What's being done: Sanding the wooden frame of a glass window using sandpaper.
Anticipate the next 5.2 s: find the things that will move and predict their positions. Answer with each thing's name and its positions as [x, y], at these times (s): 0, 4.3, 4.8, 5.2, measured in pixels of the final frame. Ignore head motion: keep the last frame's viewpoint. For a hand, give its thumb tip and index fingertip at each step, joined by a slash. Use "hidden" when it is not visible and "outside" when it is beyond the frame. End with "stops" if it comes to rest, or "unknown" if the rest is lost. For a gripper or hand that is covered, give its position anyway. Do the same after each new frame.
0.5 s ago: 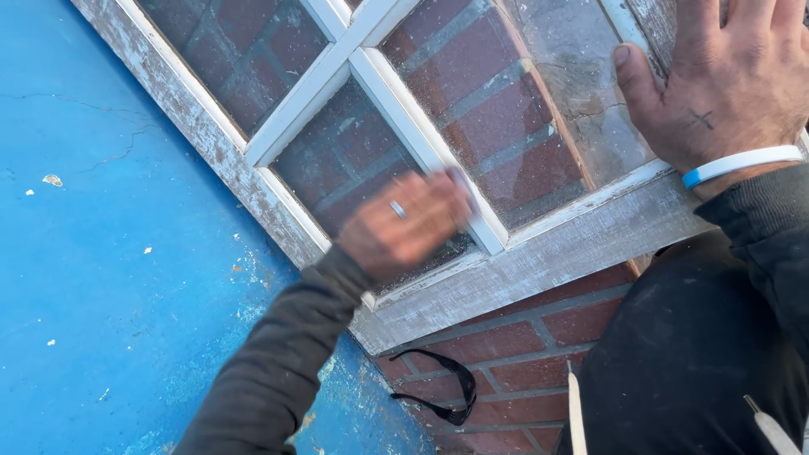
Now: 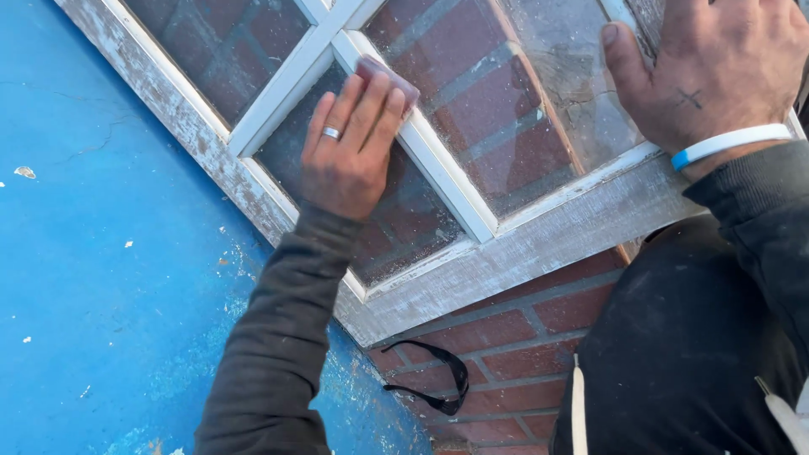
piece of red sandpaper: [388, 85] [431, 119] [479, 147] [646, 273]
left hand: [410, 138]/[425, 112] [426, 160]/[435, 127] [462, 175]/[475, 146] [601, 317]/[637, 311]

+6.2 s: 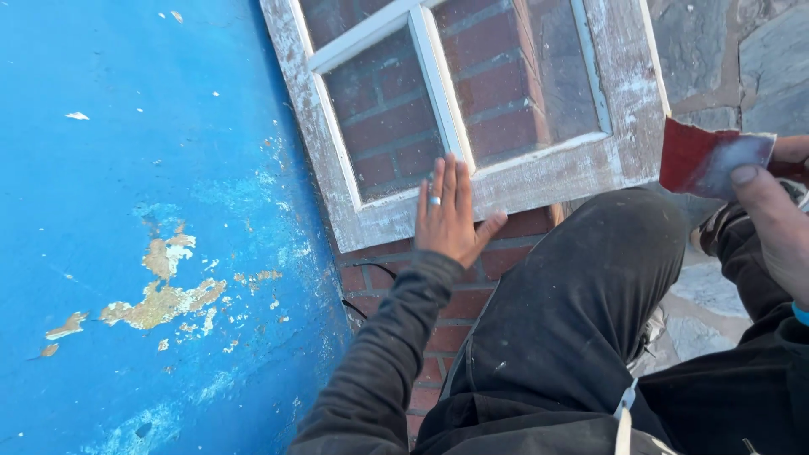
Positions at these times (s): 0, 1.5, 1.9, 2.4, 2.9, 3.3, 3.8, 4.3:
piece of red sandpaper: [714, 161] [482, 105] outside outside outside outside outside [315, 50]
left hand: [500, 216]/[461, 162] [465, 121]/[466, 89] outside outside [427, 0]/outside [406, 1]/outside [427, 17]/outside [340, 58]/[326, 37]
right hand: [750, 172]/[756, 147] [503, 118]/[499, 99] [443, 170]/[435, 119] [442, 168]/[439, 110] [444, 166]/[434, 110] [445, 164]/[437, 111] [436, 187]/[430, 120] [432, 184]/[421, 124]

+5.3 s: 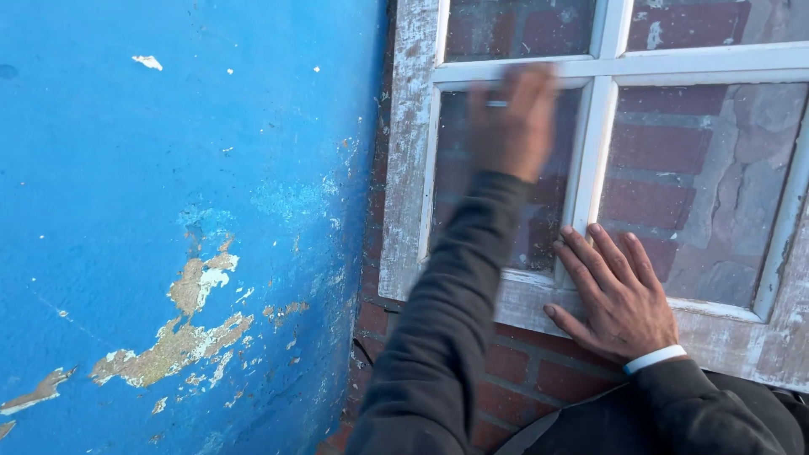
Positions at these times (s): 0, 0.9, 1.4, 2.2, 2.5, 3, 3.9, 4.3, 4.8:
piece of red sandpaper: [531, 75] [456, 72] [567, 74] [631, 69] [563, 72] [562, 71] [600, 64] [578, 76] [453, 72]
left hand: [533, 95]/[550, 65] [484, 95]/[483, 63] [574, 100]/[587, 72] [623, 100]/[634, 67] [579, 95]/[589, 70] [569, 111]/[578, 68] [599, 76]/[605, 62] [570, 101]/[594, 71] [457, 101]/[450, 65]
right hand: [548, 309]/[561, 240] [547, 306]/[561, 241] [554, 302]/[565, 243] [559, 301]/[568, 245] [555, 296]/[568, 234] [557, 295]/[573, 232] [554, 294]/[568, 233] [557, 296]/[569, 235] [551, 298]/[564, 236]

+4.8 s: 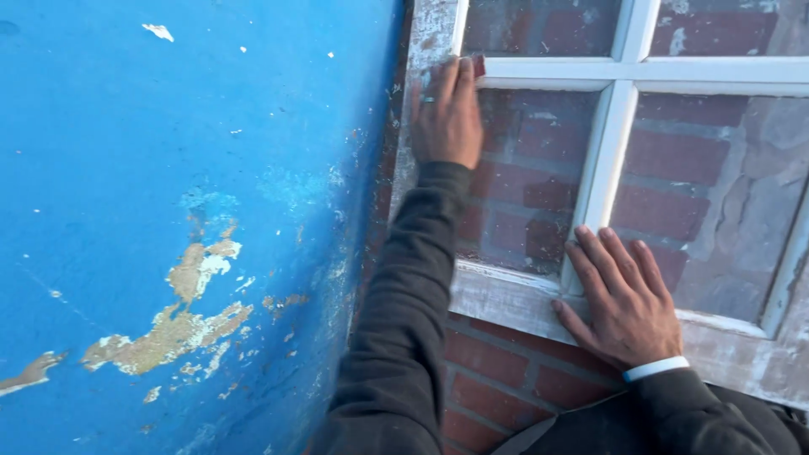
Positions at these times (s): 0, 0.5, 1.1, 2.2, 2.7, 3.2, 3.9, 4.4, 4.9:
piece of red sandpaper: [468, 67] [601, 72] [491, 66] [481, 69] [458, 71] [473, 75] [552, 60] [512, 67] [591, 58]
left hand: [470, 98]/[465, 60] [587, 102]/[589, 63] [504, 83]/[498, 54] [475, 100]/[485, 67] [450, 102]/[458, 68] [459, 103]/[478, 76] [539, 89]/[557, 56] [500, 92]/[521, 63] [575, 94]/[589, 50]

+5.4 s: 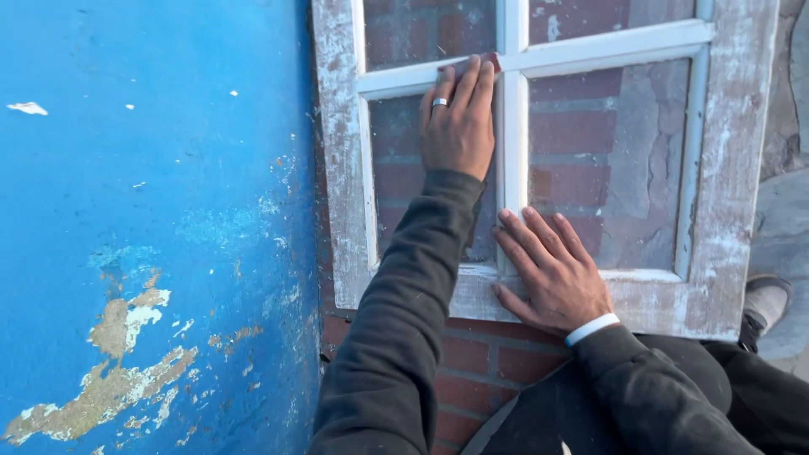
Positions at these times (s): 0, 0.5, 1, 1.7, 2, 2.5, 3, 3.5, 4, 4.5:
piece of red sandpaper: [478, 66] [556, 65] [540, 70] [591, 65] [548, 63] [554, 76] [489, 71] [581, 61] [584, 194] [590, 374]
left hand: [486, 101]/[486, 64] [545, 96]/[567, 64] [533, 105]/[552, 75] [585, 88]/[597, 63] [541, 87]/[553, 70] [537, 105]/[557, 76] [486, 99]/[494, 73] [565, 86]/[583, 61] [554, 178]/[569, 161] [582, 361]/[576, 364]
right hand: [497, 285]/[499, 226] [499, 289]/[502, 230] [500, 289]/[501, 231] [504, 290]/[506, 232] [501, 290]/[501, 233] [504, 290]/[503, 233] [500, 281]/[501, 225] [497, 282]/[502, 227] [509, 289]/[522, 251] [588, 385]/[607, 383]

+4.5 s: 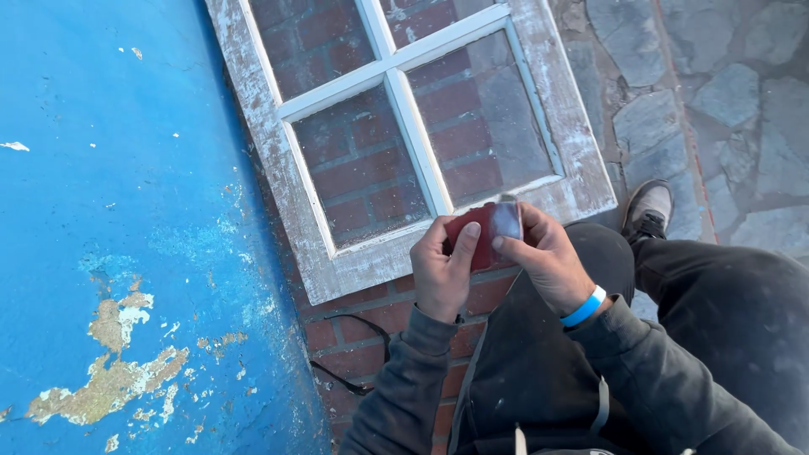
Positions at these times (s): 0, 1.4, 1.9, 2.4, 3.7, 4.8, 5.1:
piece of red sandpaper: [487, 233] [409, 195] hidden hidden [357, 54] [346, 63] [345, 69]
left hand: [476, 224]/[479, 234] [405, 204]/[408, 189] [391, 52]/[395, 37] [410, 70]/[410, 67] [362, 75]/[361, 50] [355, 84]/[350, 61] [349, 96]/[354, 66]
right hand: [487, 239]/[498, 232] [498, 234]/[494, 198] unknown

